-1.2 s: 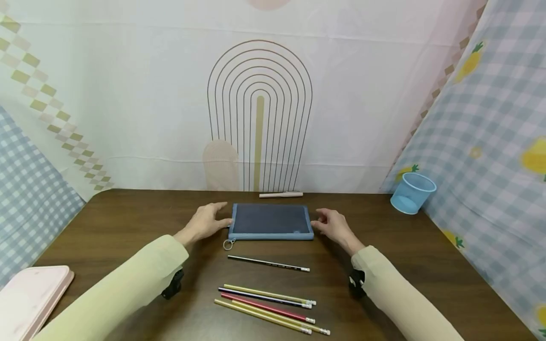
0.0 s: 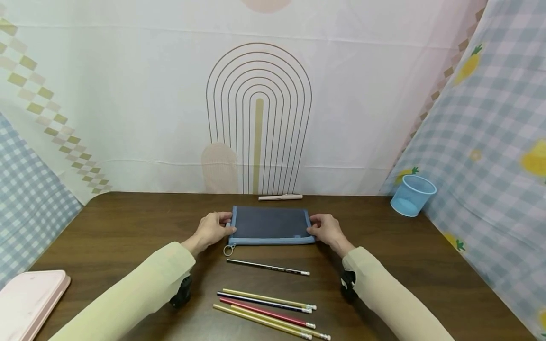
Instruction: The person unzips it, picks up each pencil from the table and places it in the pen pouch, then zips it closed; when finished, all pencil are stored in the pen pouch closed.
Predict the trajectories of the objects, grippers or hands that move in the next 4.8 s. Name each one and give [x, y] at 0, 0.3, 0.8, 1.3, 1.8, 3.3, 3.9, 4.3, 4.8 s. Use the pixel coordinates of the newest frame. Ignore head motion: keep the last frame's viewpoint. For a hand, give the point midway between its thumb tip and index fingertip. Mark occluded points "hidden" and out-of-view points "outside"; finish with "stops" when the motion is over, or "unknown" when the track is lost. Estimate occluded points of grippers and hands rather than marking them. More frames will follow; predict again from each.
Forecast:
blue mesh zipper pouch: [271, 225] [272, 224] [274, 224] [282, 220] [285, 222] [272, 221] [267, 221] stops
left hand: [235, 221] [237, 220] [239, 221] [245, 217] [248, 218] [236, 221] [230, 221] stops
right hand: [311, 224] [312, 224] [314, 221] [261, 243] [250, 252] [302, 237] [315, 234] [318, 235] [321, 235]

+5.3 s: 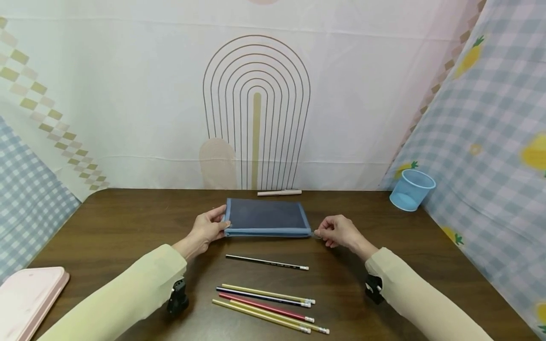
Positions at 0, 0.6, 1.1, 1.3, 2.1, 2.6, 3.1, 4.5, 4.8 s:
blue mesh zipper pouch: [267, 218] [270, 216] [271, 218] [274, 222] [275, 215] [270, 217] [272, 215] [296, 226] [297, 227]
left hand: [230, 215] [233, 210] [233, 211] [230, 210] [272, 232] [268, 228] [274, 228] [261, 247] [261, 256]
right hand: [320, 232] [313, 217] [314, 219] [315, 219] [314, 217] [308, 215] [278, 226] [305, 218] [307, 219]

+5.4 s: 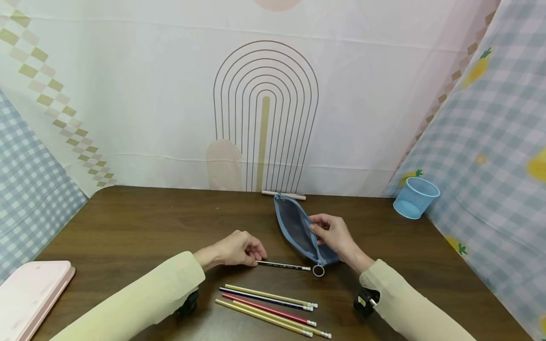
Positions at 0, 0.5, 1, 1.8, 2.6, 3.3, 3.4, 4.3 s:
black pencil: [270, 263] [261, 259] [258, 246] [286, 235] [294, 237] hidden hidden hidden
left hand: [263, 262] [254, 259] [255, 251] [288, 232] [291, 231] [278, 264] [270, 274] [259, 288]
right hand: [311, 223] [312, 223] [311, 223] [301, 225] [297, 226] [303, 225] [305, 225] [309, 225]

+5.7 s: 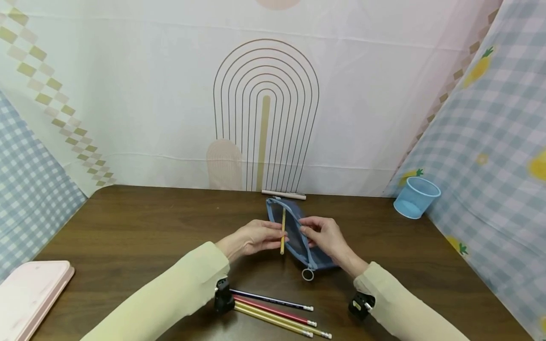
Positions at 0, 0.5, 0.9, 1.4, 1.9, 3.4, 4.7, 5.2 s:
gold pencil: [283, 231] [293, 239] hidden hidden hidden hidden hidden hidden
dark navy pencil: [266, 298] [266, 298] [266, 298] [266, 298] [266, 298] [255, 256] [295, 239] hidden
left hand: [286, 231] [297, 235] [294, 232] [275, 278] [263, 293] [257, 259] [291, 232] [286, 261]

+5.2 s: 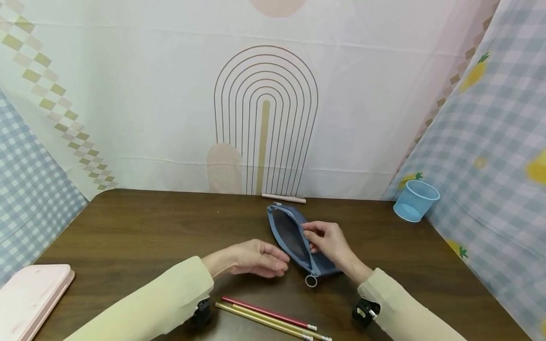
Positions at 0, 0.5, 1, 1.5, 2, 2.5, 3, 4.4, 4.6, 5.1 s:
red pencil: [269, 314] [269, 314] [270, 311] [269, 307] [266, 303] [255, 267] [276, 246] hidden hidden hidden
left hand: [286, 264] [270, 303] [267, 306] [264, 304] [261, 301] [256, 269] [281, 244] [281, 294] [273, 306] [269, 311]

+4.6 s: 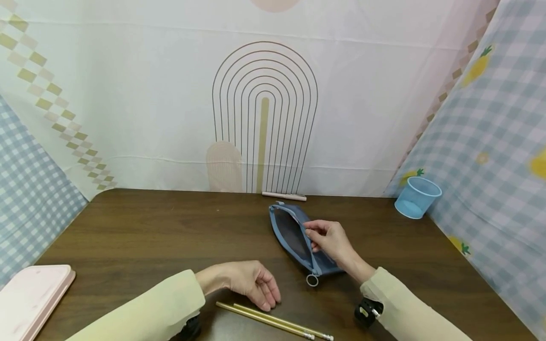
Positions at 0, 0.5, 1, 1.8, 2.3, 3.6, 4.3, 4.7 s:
gold pencil: [283, 321] [283, 319] [280, 310] [261, 266] [279, 238] [299, 240] stops
left hand: [274, 305] [271, 310] [265, 304] [252, 269] [281, 239] [296, 250] [266, 316] [262, 316]

